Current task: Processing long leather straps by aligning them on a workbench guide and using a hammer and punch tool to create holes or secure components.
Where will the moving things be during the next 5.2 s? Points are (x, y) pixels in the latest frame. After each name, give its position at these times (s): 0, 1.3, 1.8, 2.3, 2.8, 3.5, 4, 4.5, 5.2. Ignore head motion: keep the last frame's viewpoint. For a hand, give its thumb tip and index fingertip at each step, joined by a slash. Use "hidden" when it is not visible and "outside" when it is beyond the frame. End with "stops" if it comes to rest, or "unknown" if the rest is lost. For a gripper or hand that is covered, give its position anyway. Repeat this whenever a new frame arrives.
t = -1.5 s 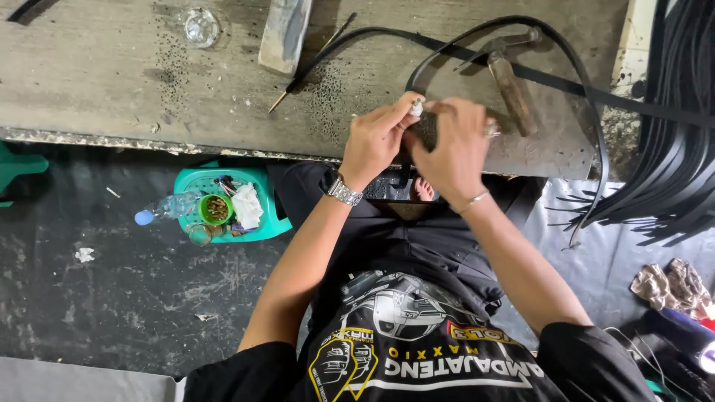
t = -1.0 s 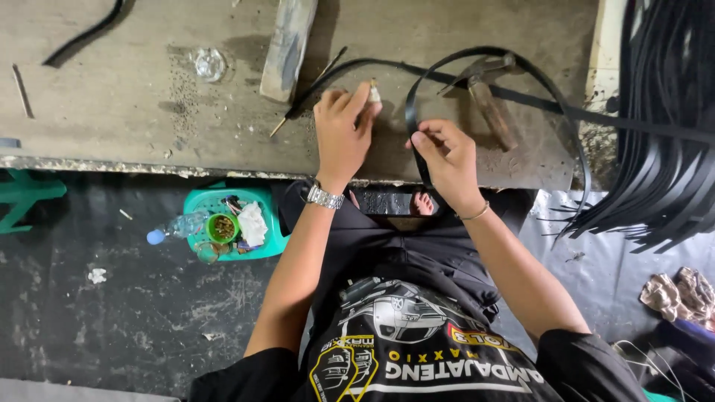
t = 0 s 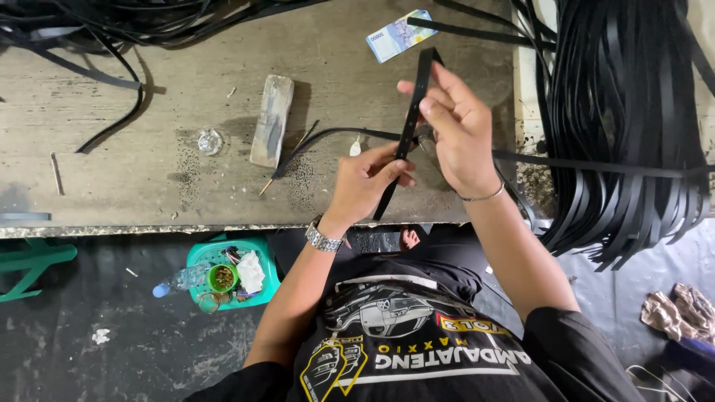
black leather strap: (431, 56) (360, 81) (169, 67) (97, 54) hidden hidden hidden hidden hidden
left hand: (407, 164)/(410, 144) outside outside/(31, 52) outside outside (409, 186)/(422, 180) (446, 184)/(459, 185) (449, 185)/(460, 191) (519, 214)/(533, 220)
right hand: (424, 102)/(429, 61) (407, 107)/(433, 52) (283, 69)/(306, 4) (250, 21)/(240, 13) outside (424, 185)/(422, 173) (545, 212)/(562, 205) (543, 221)/(561, 215) (540, 231)/(543, 220)

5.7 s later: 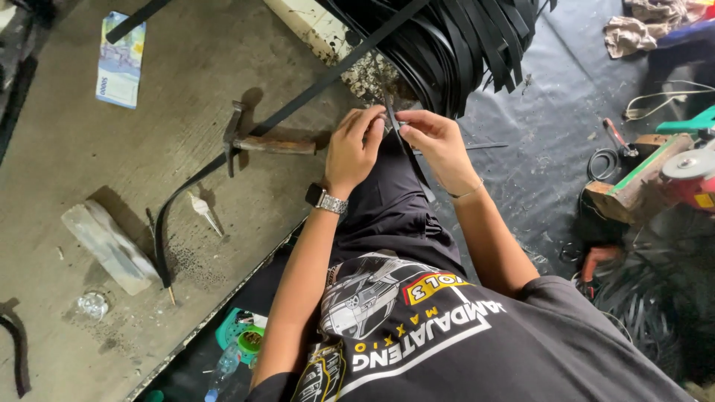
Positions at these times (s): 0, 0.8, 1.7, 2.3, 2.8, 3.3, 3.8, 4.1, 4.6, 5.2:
plain black leather strap: (389, 106) (300, 73) (267, 127) (221, 165) (289, 217) (286, 190) (284, 193) (295, 182) (336, 136) (365, 95)
left hand: (378, 119)/(384, 110) (327, 202)/(328, 195) (299, 228)/(292, 209) (247, 288)/(265, 246) (197, 309)/(227, 302) (201, 264)/(205, 275) (277, 199)/(263, 171) (295, 187)/(299, 172) (327, 134)/(332, 134) (323, 90)/(322, 120)
right hand: (397, 128)/(397, 111) (323, 125)/(305, 129) (297, 171)/(276, 164) (285, 271)/(314, 264) (291, 192)/(346, 190) (298, 152)/(337, 168) (301, 180)/(308, 179) (296, 166)/(324, 170) (346, 107)/(373, 126) (436, 35)/(455, 70)

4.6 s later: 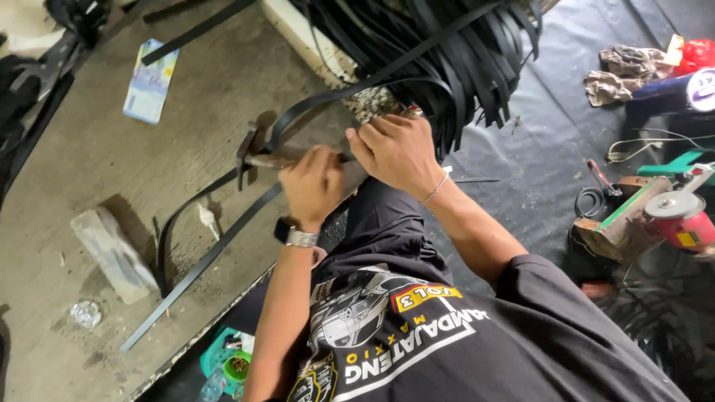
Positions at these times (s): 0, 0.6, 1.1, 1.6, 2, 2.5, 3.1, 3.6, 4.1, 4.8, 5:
plain black leather strap: (341, 159) (369, 125) (402, 78) (381, 99) (357, 118) (315, 171) (292, 192) (297, 183) (316, 167) (324, 160) (326, 158)
wooden-handled hammer: (266, 160) (266, 160) (266, 160) (266, 160) (266, 160) (266, 160) (266, 160) (266, 160) (266, 160) (232, 158) (215, 144)
left hand: (332, 158)/(336, 159) (332, 119)/(329, 146) (405, 82)/(403, 92) (406, 94)/(408, 78) (363, 121)/(367, 107) (247, 223)/(245, 215) (237, 246)/(233, 239) (241, 243)/(237, 238) (248, 233)/(245, 226) (250, 230)/(249, 222) (251, 229)/(250, 221)
right hand: (352, 132)/(374, 150) (431, 80)/(446, 109) (449, 46)/(460, 72) (449, 20)/(458, 26) (386, 97)/(380, 92) (292, 210)/(285, 204) (295, 195)/(285, 202) (303, 180)/(294, 188) (307, 172)/(302, 173) (238, 167)/(242, 150) (225, 151)/(216, 136)

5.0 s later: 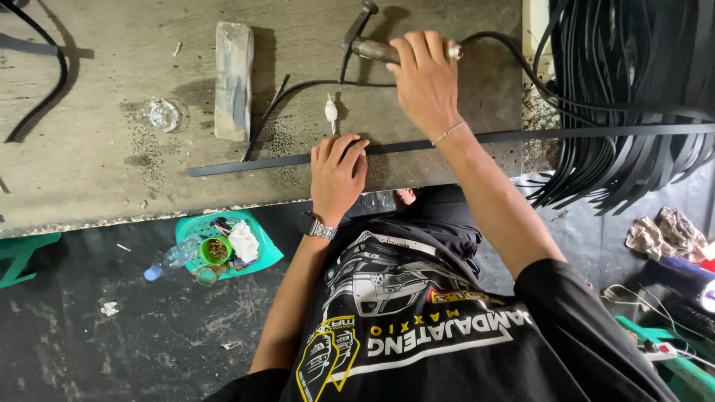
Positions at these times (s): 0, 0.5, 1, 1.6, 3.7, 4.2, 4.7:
plain black leather strap: (480, 138) (472, 140) (468, 142) (452, 145) (444, 142) (448, 142) (445, 150)
curved black strap with holes: (505, 40) (495, 39) (488, 74) (474, 75) (464, 73) (469, 71) (451, 88)
left hand: (361, 151)/(366, 144) (359, 151)/(364, 145) (358, 150)/(363, 145) (330, 164)/(332, 159) unknown
right hand: (389, 65)/(396, 46) (374, 86)/(373, 82) (381, 117)/(365, 115) (388, 156)/(382, 152) (384, 150)/(381, 148) (385, 149)/(382, 147) (379, 157)/(375, 152)

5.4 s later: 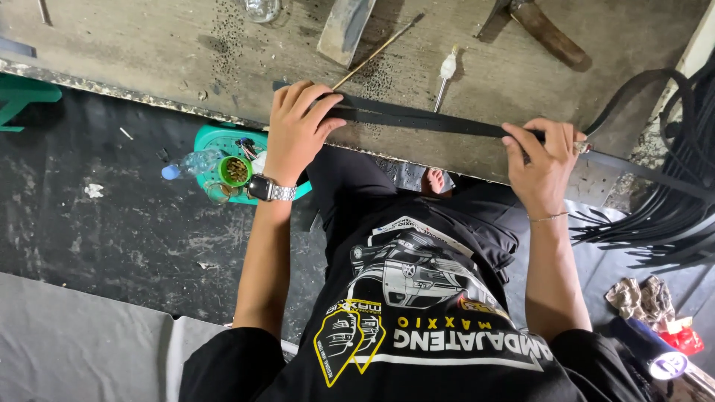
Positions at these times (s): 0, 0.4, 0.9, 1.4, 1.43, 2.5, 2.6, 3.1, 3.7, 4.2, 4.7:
plain black leather strap: (587, 154) (566, 149) (560, 152) (559, 154) (559, 154) (598, 160) (597, 160) (588, 158) (580, 159) stops
curved black strap with holes: (637, 79) (620, 88) (613, 94) (611, 97) (611, 97) (644, 86) (642, 87) (631, 88) (622, 94) stops
left hand: (348, 118)/(341, 99) (339, 107)/(337, 102) (318, 95)/(318, 97) (347, 105)/(351, 97) (356, 109)/(361, 101) (439, 128)/(439, 120) stops
right hand: (505, 134)/(504, 128) (483, 132)/(482, 125) (475, 133)/(479, 123) (472, 132)/(474, 123) (472, 132)/(474, 123) (504, 140)/(509, 133) (501, 139)/(505, 132) (488, 137)/(493, 129) stops

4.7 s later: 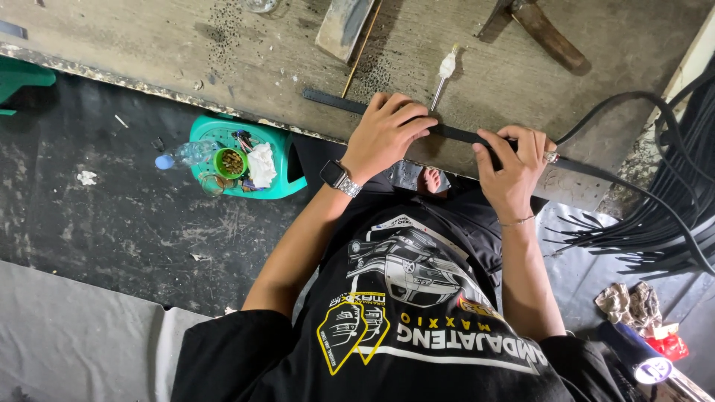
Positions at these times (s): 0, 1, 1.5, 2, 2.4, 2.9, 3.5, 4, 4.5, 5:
plain black leather strap: (570, 164) (569, 164) (570, 164) (574, 165) (563, 162) (544, 158) (526, 151) (522, 150) (507, 154) (517, 155)
curved black strap with holes: (614, 99) (616, 101) (617, 101) (620, 101) (608, 107) (593, 109) (568, 114) (569, 107) (549, 116) (560, 108)
thin wooden stick: (362, 47) (362, 47) (362, 47) (362, 47) (362, 47) (362, 47) (362, 47) (362, 47) (368, 31) (449, 27)
left hand: (433, 126)/(432, 123) (432, 128)/(430, 124) (430, 129)/(428, 124) (424, 126)/(421, 122) (424, 125)/(421, 123) (398, 119)/(399, 116) (397, 117)/(396, 117) (393, 118)/(395, 107) (391, 119)/(390, 113) (394, 119)/(395, 113)
right hand: (476, 138)/(481, 131) (475, 139)/(481, 131) (474, 138)/(481, 134) (475, 140)/(481, 135) (449, 132)/(447, 129) (441, 132)/(437, 131) (435, 126)/(434, 126) (363, 64)/(374, 81) (382, 56)/(376, 63) (463, 69)/(463, 57)

